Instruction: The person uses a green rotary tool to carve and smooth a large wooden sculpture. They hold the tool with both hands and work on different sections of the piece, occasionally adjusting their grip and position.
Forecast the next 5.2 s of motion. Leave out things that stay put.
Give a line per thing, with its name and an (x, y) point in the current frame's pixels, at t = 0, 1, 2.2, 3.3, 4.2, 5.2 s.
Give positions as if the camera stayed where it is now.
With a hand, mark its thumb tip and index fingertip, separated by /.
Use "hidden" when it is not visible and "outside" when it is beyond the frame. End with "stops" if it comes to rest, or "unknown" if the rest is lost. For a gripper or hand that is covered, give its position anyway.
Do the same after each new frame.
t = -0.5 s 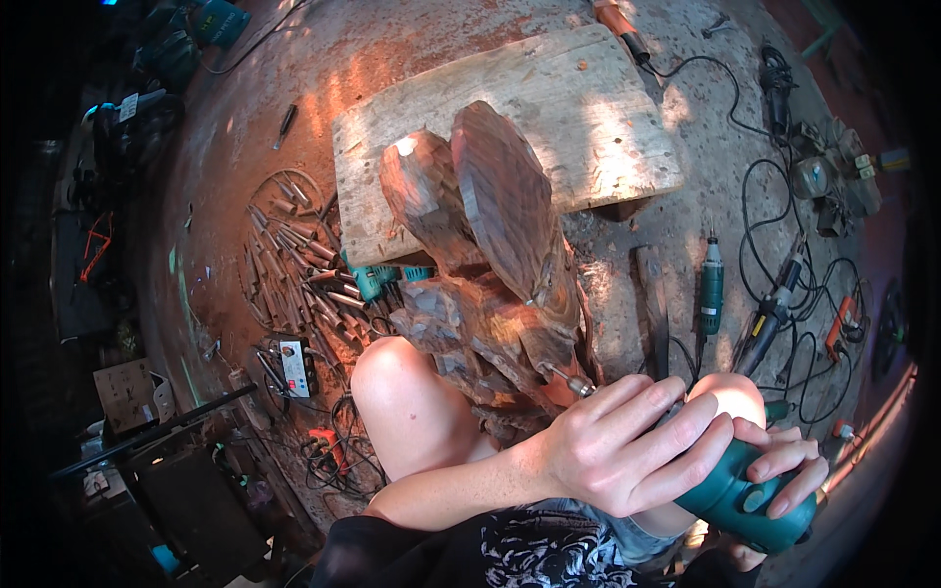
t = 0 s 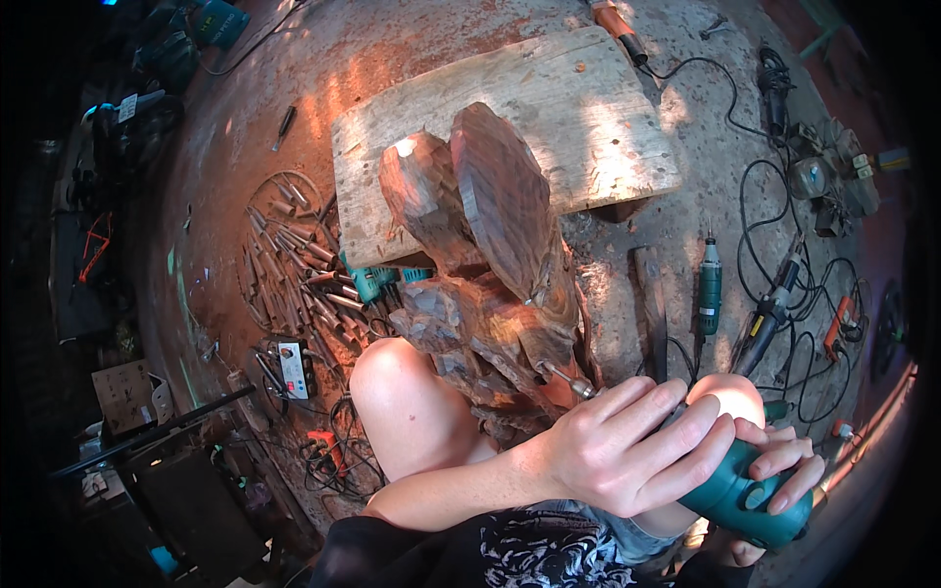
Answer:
teal-green rotary carving tool: (701, 467) (681, 480) (674, 483) (685, 479) (654, 514) (597, 526)
left hand: (686, 434)/(723, 413) (679, 449)/(706, 436) (670, 458)/(695, 441) (675, 448)/(707, 433) (668, 500)/(687, 480) (632, 480)/(632, 506)
right hand: (716, 563)/(775, 496) (693, 573)/(747, 530) (693, 577)/(725, 544) (693, 565)/(750, 515) (683, 559)/(741, 509) (596, 573)/(642, 557)

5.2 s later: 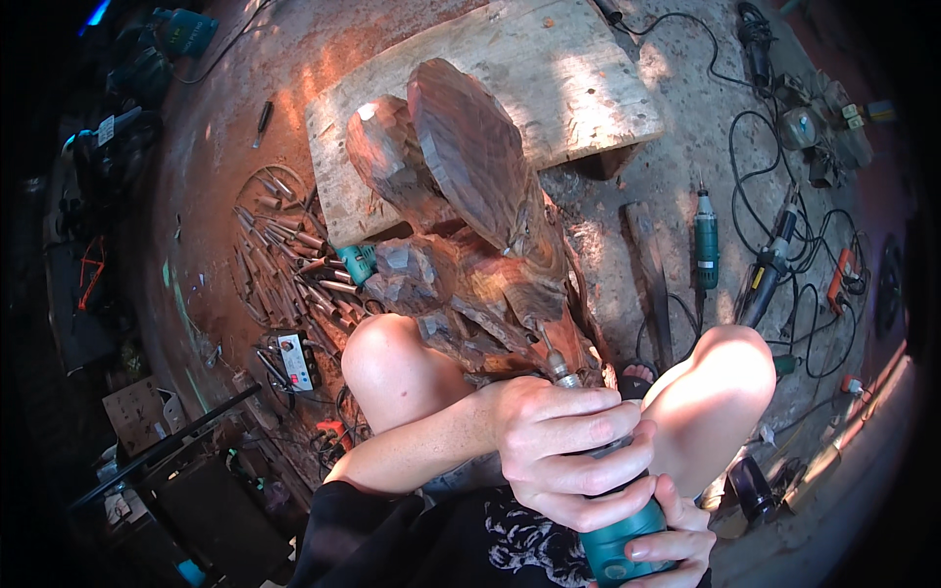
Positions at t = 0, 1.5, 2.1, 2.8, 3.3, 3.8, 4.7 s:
teal-green rotary carving tool: (607, 492) (605, 497) (606, 508) (617, 510) (614, 511) (614, 516) (561, 489)
left hand: (640, 440)/(642, 469) (641, 412)/(642, 479) (642, 423)/(637, 490) (648, 422)/(637, 486) (646, 425)/(628, 494) (648, 426)/(633, 494) (642, 431)/(675, 461)
right hand: (611, 543)/(657, 524) (588, 579)/(606, 580) outside outside outside outside (692, 584)/(704, 529)

